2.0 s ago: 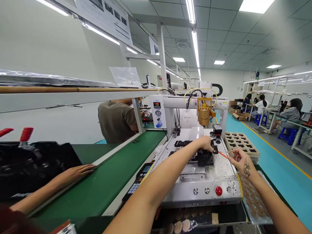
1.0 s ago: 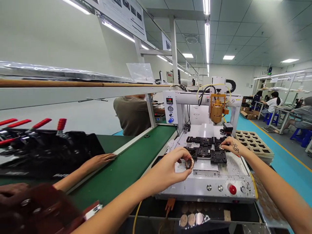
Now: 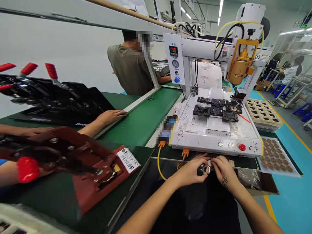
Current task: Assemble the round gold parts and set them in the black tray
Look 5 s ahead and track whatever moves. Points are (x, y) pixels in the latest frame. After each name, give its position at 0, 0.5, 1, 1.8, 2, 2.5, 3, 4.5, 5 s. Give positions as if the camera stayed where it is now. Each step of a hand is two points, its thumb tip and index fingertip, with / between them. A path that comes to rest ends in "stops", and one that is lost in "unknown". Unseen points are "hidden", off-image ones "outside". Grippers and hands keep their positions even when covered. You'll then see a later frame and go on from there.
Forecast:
rose-gold watch case: (206, 169) (205, 170) (211, 169) (201, 178) (201, 179) (202, 179) (204, 180) stops
round gold case back: hidden hidden (225, 169) (219, 177) (219, 178) (220, 180) (222, 180) (220, 181) (221, 184)
left hand: (205, 178)/(210, 170) (204, 176)/(208, 170) (211, 176)/(213, 167) (198, 175)/(203, 168) (198, 175)/(203, 168) (199, 175)/(204, 170) (207, 187)/(206, 170) (208, 190)/(206, 171) (209, 190)/(207, 172)
right hand: (215, 164)/(211, 163) (212, 170)/(207, 170) (226, 168)/(223, 166) (220, 173)/(222, 178) (220, 174)/(223, 179) (222, 175)/(223, 180) (224, 175)/(225, 181) (222, 176)/(224, 184) (224, 182)/(227, 191)

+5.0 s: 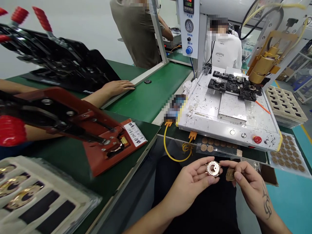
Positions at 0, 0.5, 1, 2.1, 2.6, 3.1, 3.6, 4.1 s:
rose-gold watch case: (213, 169) (214, 171) (215, 170) (214, 172) (209, 170) (195, 169) (169, 180) (144, 153)
round gold case back: (231, 174) (232, 175) (225, 168) (214, 172) (209, 169) (195, 169) (169, 180) (144, 153)
red-handled toggle press lever: (12, 130) (12, 130) (12, 130) (12, 130) (12, 130) (12, 130) (12, 130) outside
left hand: (219, 179)/(215, 159) (219, 181)/(217, 163) (213, 169)/(216, 159) (215, 174)/(220, 163) (210, 173)/(212, 153) (198, 170)/(198, 169) (173, 174)/(174, 172) outside
right hand: (234, 172)/(236, 182) (237, 171)/(238, 179) (229, 165)/(231, 173) (217, 169)/(221, 176) (213, 172)/(209, 170) (198, 168)/(203, 167) (185, 171)/(174, 164) (157, 150)/(156, 138)

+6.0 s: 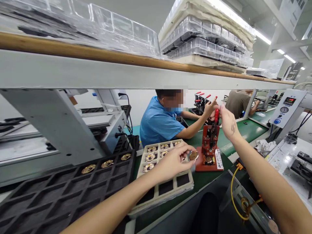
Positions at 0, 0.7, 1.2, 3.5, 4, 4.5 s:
rose-gold watch case: (194, 156) (216, 176) (226, 182) (57, 184) (60, 181) (66, 182)
rose-gold watch case: (150, 178) (150, 178) (150, 178) (149, 182) (165, 177) (187, 169)
left hand: (194, 160)/(197, 154) (213, 182)/(220, 174) (223, 189)/(231, 178) (154, 177)/(150, 177) (83, 163)/(78, 162) (183, 165)/(183, 168)

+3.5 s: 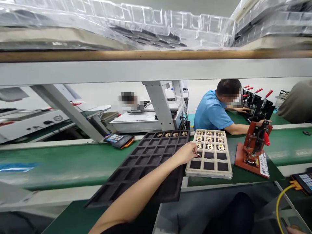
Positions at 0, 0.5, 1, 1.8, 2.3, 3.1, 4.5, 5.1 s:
rose-gold watch case: (159, 135) (160, 135) (168, 134) hidden hidden hidden hidden hidden
rose-gold watch case: (197, 155) (210, 155) (231, 156) hidden hidden hidden hidden hidden
left hand: (201, 152)/(198, 151) (167, 128)/(165, 127) (228, 151)/(228, 154) unknown

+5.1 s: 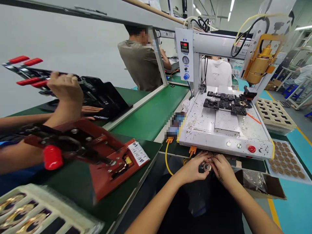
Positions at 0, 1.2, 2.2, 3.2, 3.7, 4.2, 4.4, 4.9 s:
rose-gold watch case: (206, 167) (208, 173) (208, 181) (209, 179) (203, 177) (190, 180) (179, 171) (158, 157)
round gold case back: hidden (220, 174) (209, 181) (209, 178) (203, 176) (190, 180) (179, 171) (158, 157)
red-handled toggle press lever: (53, 157) (53, 157) (53, 157) (53, 157) (53, 157) (53, 157) (53, 157) (9, 97)
left hand: (207, 173)/(211, 166) (206, 170)/(209, 165) (204, 179)/(211, 169) (208, 185)/(211, 172) (205, 181)/(202, 176) (190, 180)/(191, 183) (151, 174)/(153, 165) outside
right hand: (211, 162)/(207, 160) (222, 170)/(221, 172) (212, 178)/(215, 184) (212, 179)/(217, 185) (204, 173)/(207, 177) (195, 187)/(182, 176) (183, 177)/(175, 167) (161, 162)/(159, 153)

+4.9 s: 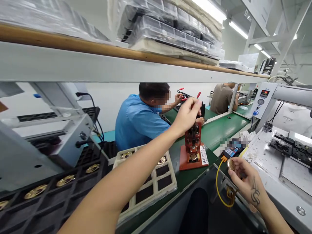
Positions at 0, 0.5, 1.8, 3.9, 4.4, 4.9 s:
rose-gold watch case: (231, 165) (205, 154) (192, 161) (192, 161) (192, 161) hidden
rose-gold watch case: (193, 157) (193, 157) (155, 160) hidden outside outside
rose-gold watch case: (161, 161) (161, 161) (161, 161) (161, 161) (161, 161) (194, 161)
round gold case back: (193, 157) (192, 157) (156, 161) hidden hidden hidden
round gold case back: (231, 165) (205, 154) (192, 161) (192, 161) (192, 161) hidden
red-handled toggle press lever: (198, 109) (194, 112) (195, 110) (195, 138) stops
left hand: (201, 106)/(199, 112) (197, 155)/(195, 155) (163, 166)/(163, 156) unknown
right hand: (229, 171)/(229, 163) (205, 160)/(205, 155) (198, 100)/(189, 107) unknown

